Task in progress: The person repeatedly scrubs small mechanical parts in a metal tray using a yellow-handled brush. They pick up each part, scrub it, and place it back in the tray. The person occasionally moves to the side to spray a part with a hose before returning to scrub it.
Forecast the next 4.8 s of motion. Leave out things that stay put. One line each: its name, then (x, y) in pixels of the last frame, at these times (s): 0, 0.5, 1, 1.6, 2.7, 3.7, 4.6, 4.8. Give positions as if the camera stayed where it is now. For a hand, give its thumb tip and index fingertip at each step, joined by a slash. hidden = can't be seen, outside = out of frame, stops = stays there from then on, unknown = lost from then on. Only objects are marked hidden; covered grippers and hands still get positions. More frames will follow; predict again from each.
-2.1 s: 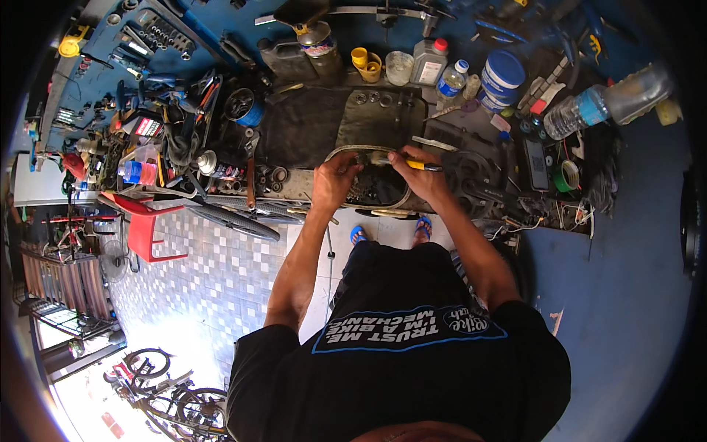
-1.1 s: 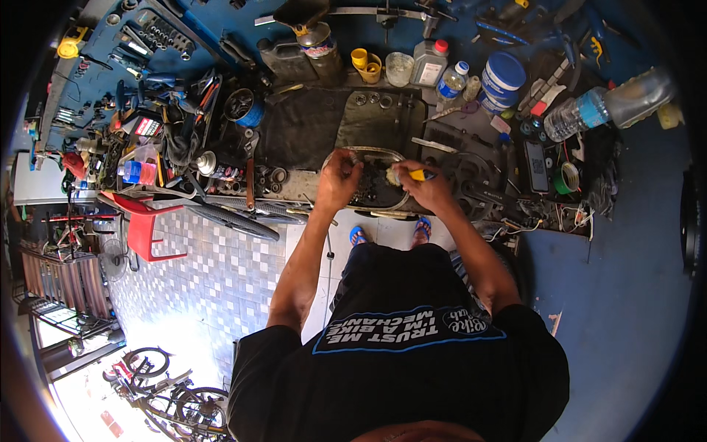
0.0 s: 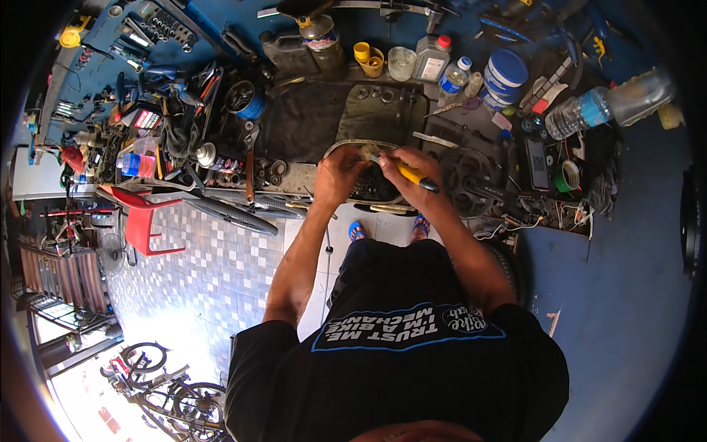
yellow-handled brush: (402, 169) (410, 161) (407, 174) (396, 166) (397, 187) (403, 159) (387, 176) (394, 168)
left hand: (365, 163)/(353, 153) (365, 160)/(355, 150) (362, 159)/(354, 151) (361, 164)/(354, 152) (357, 155)/(357, 153) (369, 162)/(369, 147) (351, 153)/(360, 156) (359, 153)/(363, 143)
right hand: (384, 162)/(387, 156) (390, 157)/(394, 156) (394, 173)/(404, 166) (376, 162)/(382, 159) (391, 192)/(396, 174) (381, 161)/(387, 162) (384, 178)/(382, 165) (380, 174)/(381, 163)

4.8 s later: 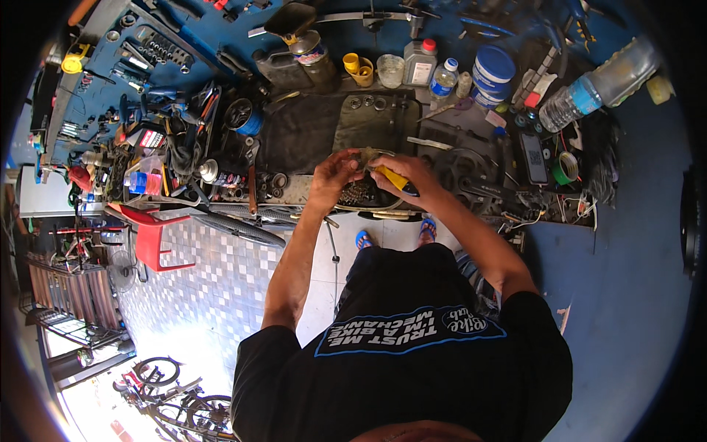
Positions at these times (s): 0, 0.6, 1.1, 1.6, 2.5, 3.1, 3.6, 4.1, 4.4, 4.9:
yellow-handled brush: (388, 173) (399, 187) (396, 182) (397, 169) (406, 178) (395, 161) (400, 191) (387, 174) (381, 182) (406, 185)
small round metal bearing part: (360, 161) (346, 155) (355, 167) (363, 163) (355, 163) (367, 165) (353, 158) (362, 165) stops
left hand: (354, 162)/(358, 152) (343, 160)/(342, 145) (345, 156)/(351, 169) (359, 161)/(362, 153) (345, 158)/(355, 157) (363, 173)/(363, 160) (353, 167)/(352, 149) (360, 174)/(360, 156) (353, 167)/(359, 164) (353, 162)/(358, 152)
right hand: (374, 180)/(376, 169) (391, 193)/(396, 183) (387, 188)/(389, 174) (379, 170)/(384, 160) (393, 182)/(394, 169) (376, 162)/(384, 165) (393, 195)/(396, 180) (375, 177)/(377, 169) (381, 188)/(373, 173) (399, 190)/(401, 181)

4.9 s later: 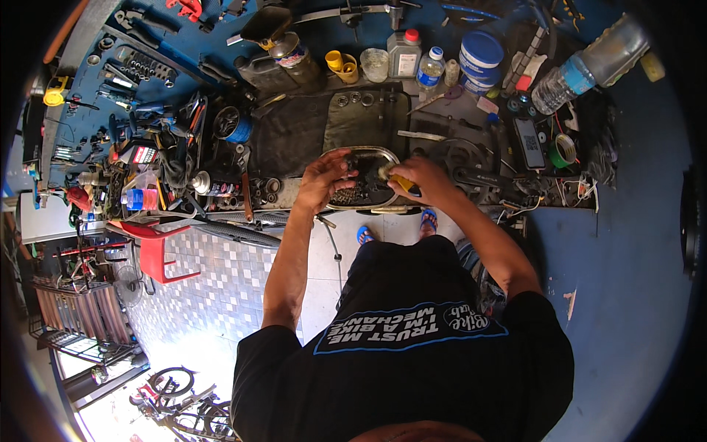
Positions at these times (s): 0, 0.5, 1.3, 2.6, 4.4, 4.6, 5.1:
yellow-handled brush: (399, 180) (387, 163) (395, 166) (393, 174) (395, 172) (385, 171) (401, 172)
left hand: (343, 162)/(348, 151) (351, 165)/(351, 150) (351, 171)/(347, 160) (350, 167)/(342, 155) (359, 180)/(349, 166) (358, 170)/(347, 158) (357, 170)/(347, 160)
right hand: (392, 186)/(394, 176) (368, 168)/(368, 162) (377, 165)/(379, 159) (381, 182)/(381, 169) (382, 176)/(382, 164) (372, 177)/(374, 165) (390, 180)/(393, 169)

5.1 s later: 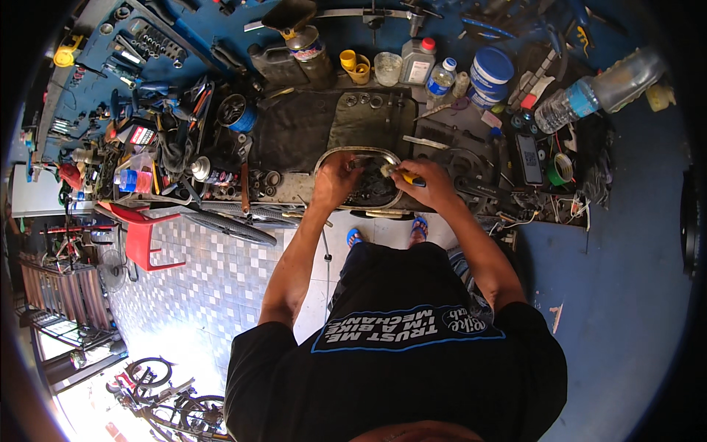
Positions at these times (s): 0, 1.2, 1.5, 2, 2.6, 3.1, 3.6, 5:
yellow-handled brush: (405, 176) (391, 188) stops
small round metal bearing part: (355, 164) (351, 165) (350, 137) (363, 135) (278, 256) (242, 365) (239, 360) (252, 353)
metal air blow gun with hose: (328, 222) (328, 222) (328, 222) (328, 222) (328, 222) (323, 180) (226, 252) (246, 373)
left hand: (360, 170)/(351, 159) (357, 167)/(354, 160) (361, 153)/(349, 115) (372, 153)/(361, 128) (275, 255)/(275, 252) (237, 368)/(242, 361) (236, 362)/(239, 357) (249, 357)/(249, 353)
right hand: (393, 183)/(397, 173) (405, 192)/(392, 175) (419, 196)/(415, 178) (446, 226)/(444, 212) (338, 256)/(334, 239) (311, 184)/(321, 190) (238, 263)/(241, 248) (253, 368)/(256, 360)

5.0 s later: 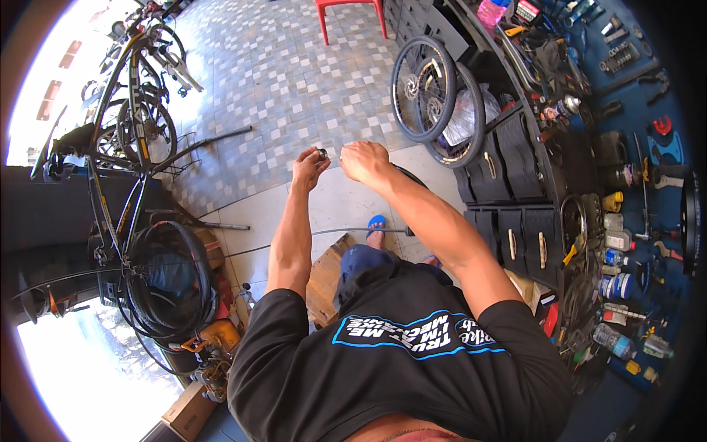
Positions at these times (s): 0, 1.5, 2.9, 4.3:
small round metal bearing part: (321, 152) (330, 157) (544, 181) (591, 206)
metal air blow gun with hose: (344, 158) (356, 156) (539, 212) hidden
left hand: (317, 150)/(318, 148) (332, 163)/(329, 148) (543, 191)/(545, 170) (585, 216)/(591, 205)
right hand: (344, 165)/(353, 165) (354, 165)/(364, 163) (510, 217)/(517, 209) (567, 286)/(567, 281)

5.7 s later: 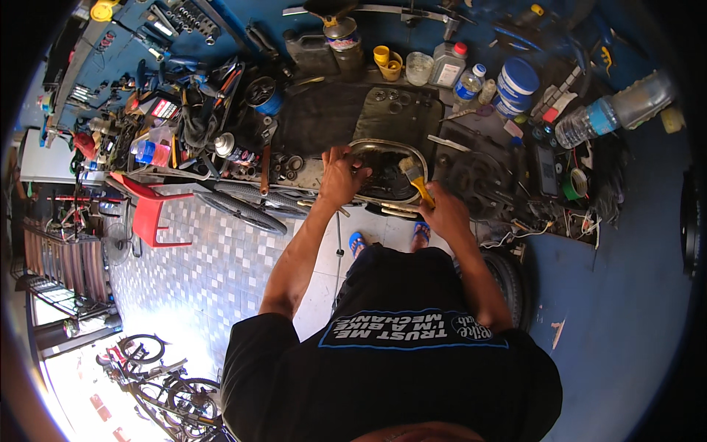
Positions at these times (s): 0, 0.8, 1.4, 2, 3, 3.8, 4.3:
yellow-handled brush: (419, 182) (420, 181) (421, 177) (415, 167) (419, 162) (422, 169) (417, 171)
dark bicycle sprocket cassette: (360, 169) (312, 129) (315, 135) (295, 139) stops
small dark metal part: hidden hidden hidden (361, 166) (375, 159) (372, 165) (375, 165)
left hand: (366, 173)/(359, 164) (318, 135)/(308, 129) (324, 135)/(319, 125) (358, 162)/(358, 159) (375, 160)/(378, 152) (371, 161)/(370, 154) (370, 161)/(371, 156)
right hand: (423, 203)/(430, 186) (427, 201)/(432, 185) (428, 194)/(434, 181) (414, 175)/(423, 164) (400, 155)/(404, 160) (403, 166)/(410, 171) (398, 168)/(410, 168)

